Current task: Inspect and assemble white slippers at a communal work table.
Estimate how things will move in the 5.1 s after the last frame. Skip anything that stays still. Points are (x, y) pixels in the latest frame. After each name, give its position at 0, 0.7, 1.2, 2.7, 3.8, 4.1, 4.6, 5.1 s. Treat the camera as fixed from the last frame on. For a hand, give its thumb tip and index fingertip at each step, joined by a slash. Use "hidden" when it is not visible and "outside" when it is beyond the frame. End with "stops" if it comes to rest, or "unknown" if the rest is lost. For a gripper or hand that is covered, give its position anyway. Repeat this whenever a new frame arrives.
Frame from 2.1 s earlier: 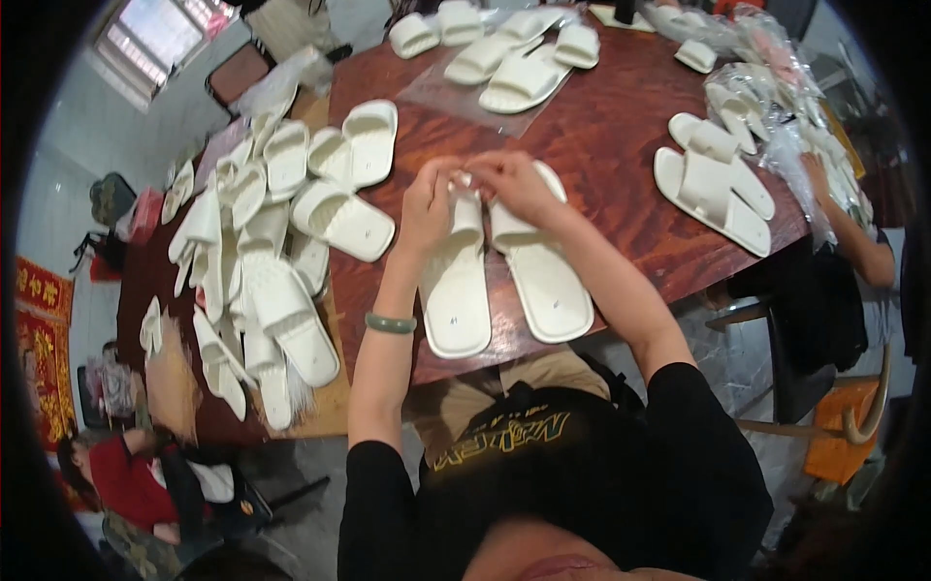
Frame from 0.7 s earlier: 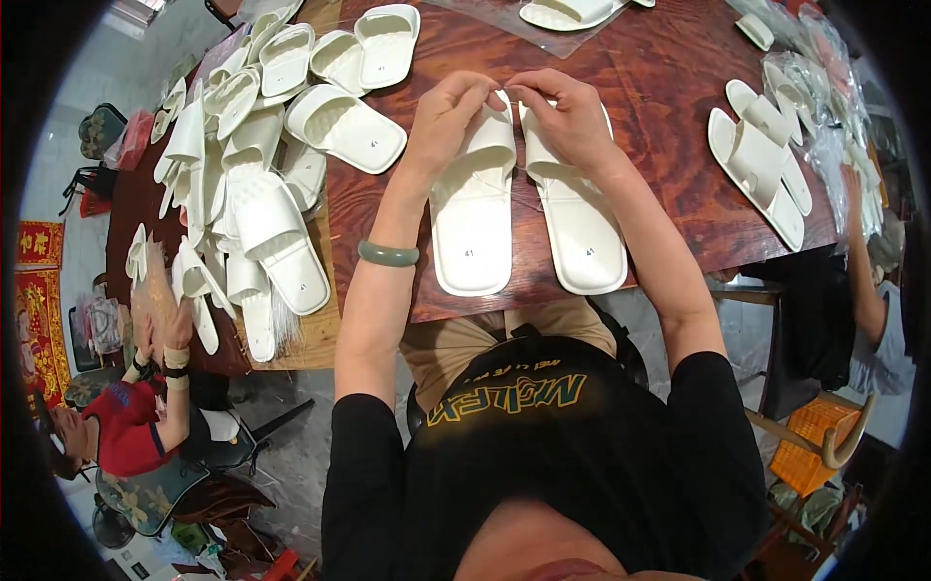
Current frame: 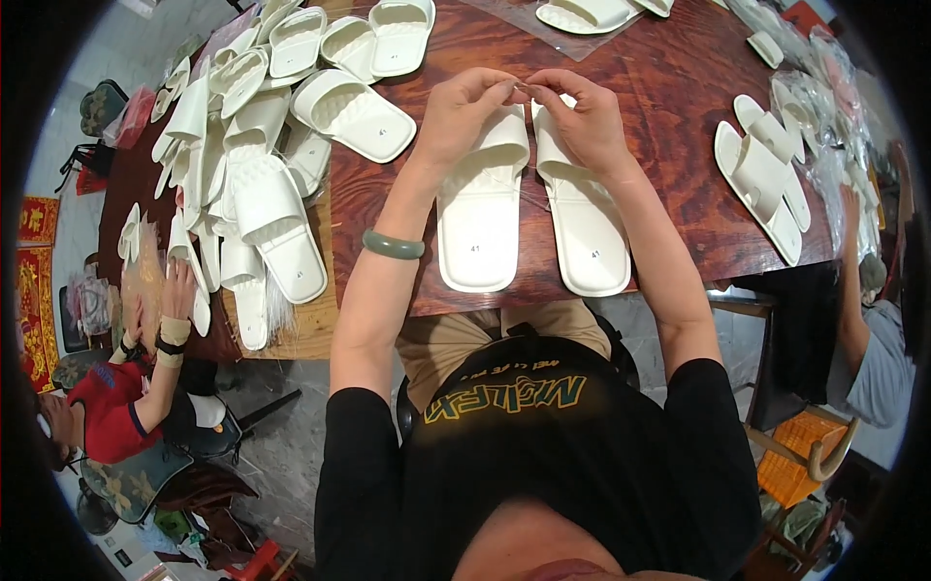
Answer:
thin clear plastic tie: (521, 84) (525, 89) (526, 96) (544, 86) (530, 99) (531, 97) (518, 85) (531, 97)
left hand: (510, 85)/(518, 82) (512, 91)/(517, 87) (518, 94)/(523, 93) (529, 92)/(535, 96) (521, 98)/(527, 97) (521, 97)/(526, 96) (513, 93)/(517, 88) (516, 101)/(522, 96)
right hand: (538, 89)/(533, 80) (535, 90)/(536, 77) (533, 95)/(542, 81) (555, 81)/(559, 75) (541, 99)/(549, 90) (540, 97)/(548, 89) (531, 89)/(538, 75) (537, 98)/(544, 87)

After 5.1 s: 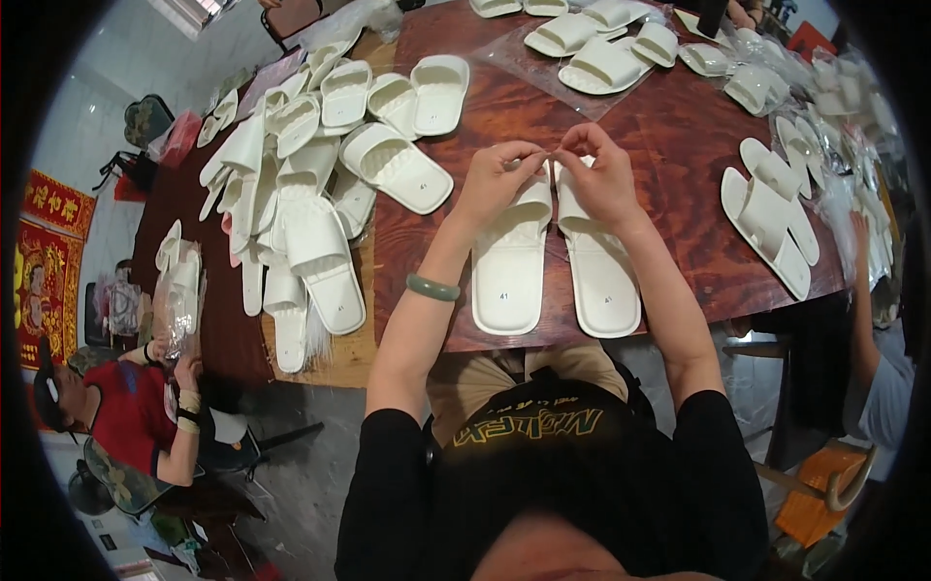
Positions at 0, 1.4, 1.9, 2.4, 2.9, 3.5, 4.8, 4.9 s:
white slipper: (511, 250) (511, 250) (510, 201) (424, 168) (215, 294) (234, 304) stops
white slipper: (598, 256) (598, 256) (602, 231) (502, 224) (248, 294) (256, 294) (250, 305) (250, 305)
left hand: (539, 158)/(544, 153) (542, 327)/(502, 292) (585, 211)/(545, 198) (446, 218)/(450, 205) (220, 300)/(227, 295) (251, 301)/(249, 298) (363, 354)/(377, 332) (389, 354)/(407, 337)
right hand: (556, 155)/(562, 145) (579, 136)/(579, 130) (606, 119)/(601, 116) (611, 125)/(605, 126) (587, 140)/(586, 141) (576, 146)/(578, 139) (677, 356)/(674, 355) (669, 351)/(666, 350)

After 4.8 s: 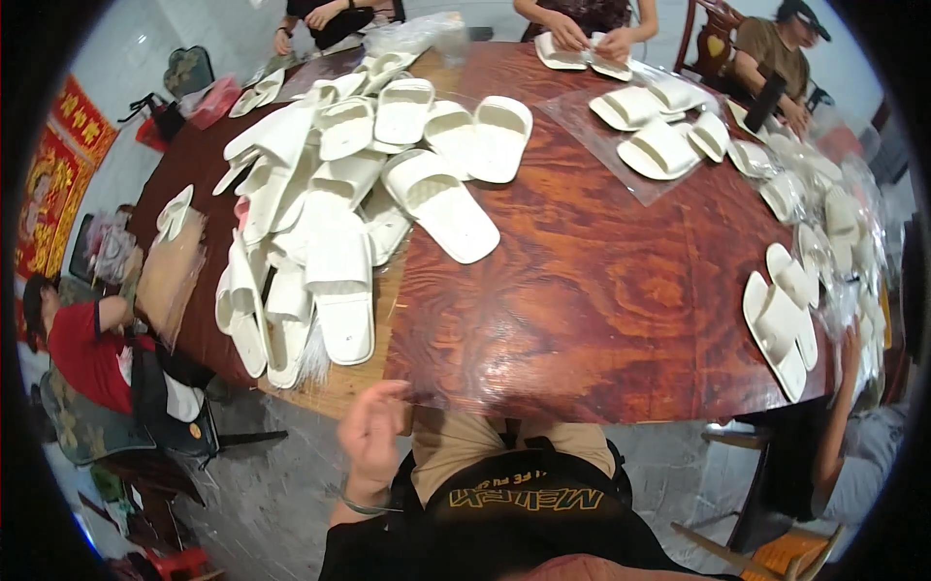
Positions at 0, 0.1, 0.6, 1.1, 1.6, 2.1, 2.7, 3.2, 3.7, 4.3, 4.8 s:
white slipper: (774, 333) (774, 333) (774, 333) (774, 333) (763, 315) (579, 346) (542, 343) stops
white slipper: (796, 298) (796, 298) (796, 298) (796, 298) (784, 285) (653, 339) (624, 338) stops
thin clear plastic tie: hidden hidden hidden hidden hidden hidden (569, 385) (572, 303) (527, 240) (564, 246) (600, 252)
left hand: (377, 402)/(394, 380) (405, 408)/(423, 390) (468, 399)/(482, 394) (482, 396)/(493, 394) (486, 396)/(500, 392) (555, 397)/(565, 392) (569, 397)/(559, 339) (551, 347)/(563, 358) (557, 303)/(571, 306) (572, 351)/(570, 349) (604, 267)/(595, 279)
right hand: (664, 439)/(661, 437) (658, 433)/(654, 431) (627, 526)/(621, 517) (788, 353)/(795, 338) (779, 298)/(779, 288) (628, 331)/(637, 348) (578, 384)/(578, 376) (585, 298)/(595, 296) (528, 241)/(542, 246) (579, 190)/(575, 190) (604, 249)/(598, 240)

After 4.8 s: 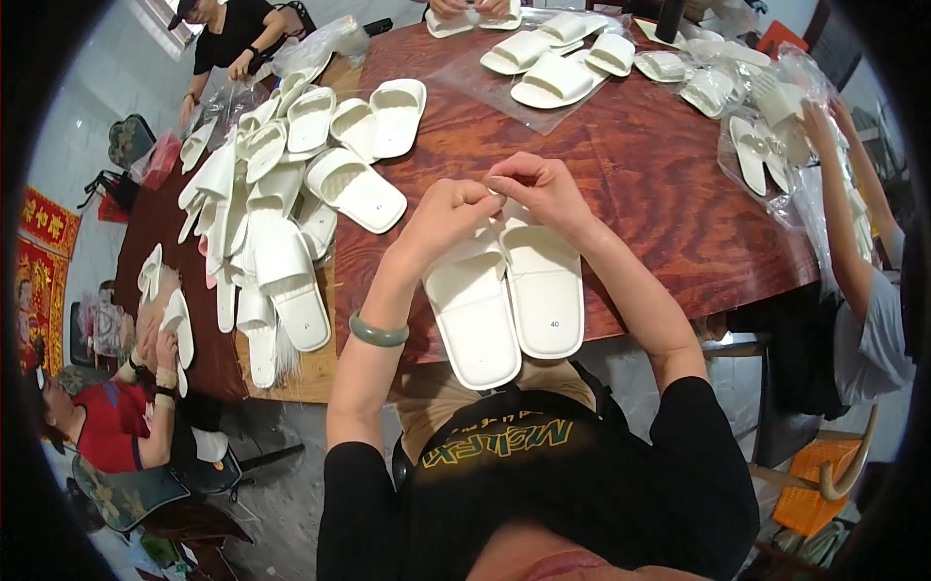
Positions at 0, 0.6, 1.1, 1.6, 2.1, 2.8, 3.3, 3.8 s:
thin clear plastic tie: (492, 189) (493, 176) (545, 250) (540, 256) (518, 223) (483, 174) (480, 153) (467, 167)
left hand: (498, 201)/(498, 215) (451, 153)/(465, 171) (512, 165)/(510, 172) (515, 189)/(513, 194) (524, 199)/(531, 202) (465, 154)/(473, 162) (440, 171)/(446, 162) (444, 176)/(451, 164)
right hand: (493, 185)/(487, 178) (538, 182)/(520, 185) (556, 283)/(557, 287) (544, 294)/(557, 301) (542, 249)/(547, 257) (504, 174)/(505, 168) (497, 157)/(492, 154) (487, 172)/(482, 164)

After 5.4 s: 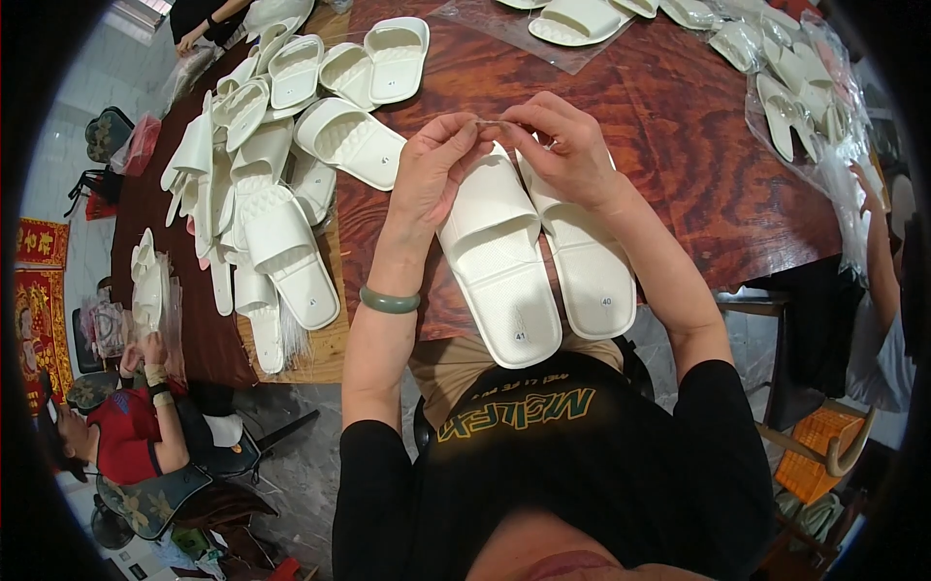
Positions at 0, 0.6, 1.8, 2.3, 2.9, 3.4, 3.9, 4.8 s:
left hand: (468, 125)/(475, 120) (481, 130)/(484, 125) (483, 131)/(488, 125) (483, 130)/(489, 125) (485, 131)/(491, 126) stops

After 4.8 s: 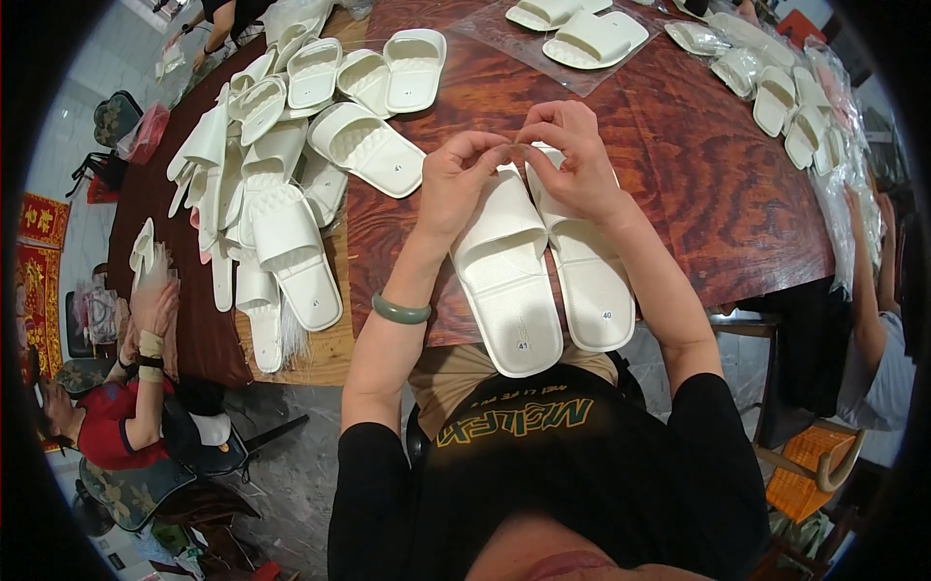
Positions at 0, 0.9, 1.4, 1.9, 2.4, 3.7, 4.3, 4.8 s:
white slipper: (506, 269) (506, 269) (465, 248) (211, 259) (202, 281) (218, 298) stops
white slipper: (586, 254) (586, 254) (547, 258) (241, 270) (230, 276) (240, 291) stops
white slipper: (543, 13) (543, 13) (543, 13) (543, 13) (543, 13) (543, 13) (545, 6) (518, 16)
white slipper: (595, 39) (595, 39) (595, 39) (595, 39) (595, 39) (595, 39) (576, 49) (560, 54)
left hand: (502, 149)/(505, 143) (545, 317)/(504, 273) (528, 227)/(518, 231) (200, 272)/(218, 292) (217, 289)/(222, 300) (512, 174)/(505, 170) (513, 176)/(510, 173) (505, 182)/(499, 182)
right hand: (530, 148)/(529, 141) (553, 101)/(550, 96) (607, 87)/(601, 86) (562, 109)/(563, 112) (547, 112)/(549, 114) (593, 51)/(609, 39) (558, 11)/(575, 10) (548, 24)/(555, 14)

